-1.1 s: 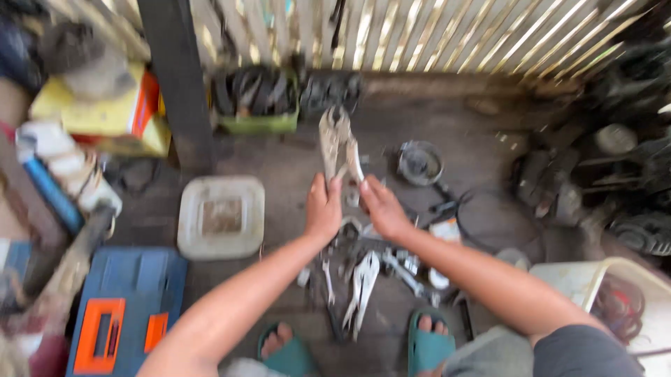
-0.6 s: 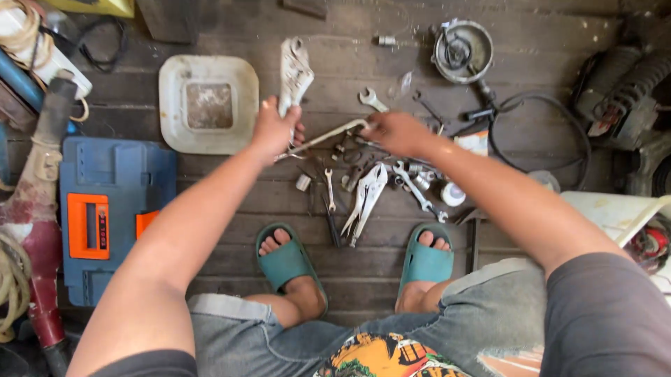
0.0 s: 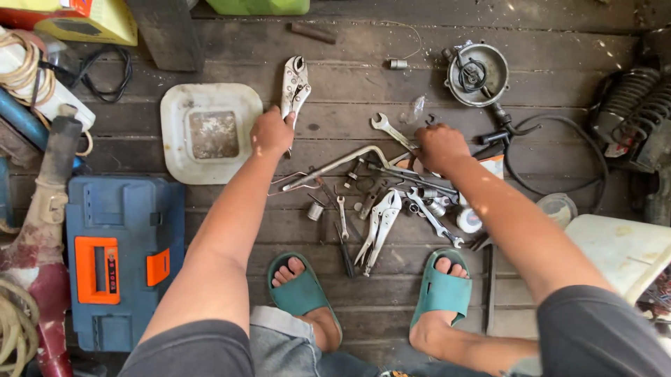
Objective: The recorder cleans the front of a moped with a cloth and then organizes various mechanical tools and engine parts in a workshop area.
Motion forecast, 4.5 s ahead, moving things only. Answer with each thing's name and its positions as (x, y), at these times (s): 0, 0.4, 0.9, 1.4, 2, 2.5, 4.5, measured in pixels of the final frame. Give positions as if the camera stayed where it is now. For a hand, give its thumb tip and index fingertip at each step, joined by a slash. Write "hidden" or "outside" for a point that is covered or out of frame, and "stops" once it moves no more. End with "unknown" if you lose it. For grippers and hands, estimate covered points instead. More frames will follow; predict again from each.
large open-end wrench: (401, 137) (391, 125) (323, 102) (322, 107) (322, 107) (322, 107) hidden
short rusty metal rod: (312, 34) (312, 34) (312, 34) (312, 34) (375, 112) (396, 60) outside
left hand: (293, 115)/(280, 120) (299, 118)/(280, 123) (300, 151)/(292, 124) (298, 151)/(289, 124) (300, 155)/(291, 130) (354, 85)/(344, 24) outside
right hand: (413, 155)/(421, 142) (390, 142)/(399, 135) (322, 103)/(332, 101) (338, 54)/(342, 36) (383, 126)/(391, 124) (422, 83)/(428, 71) unknown

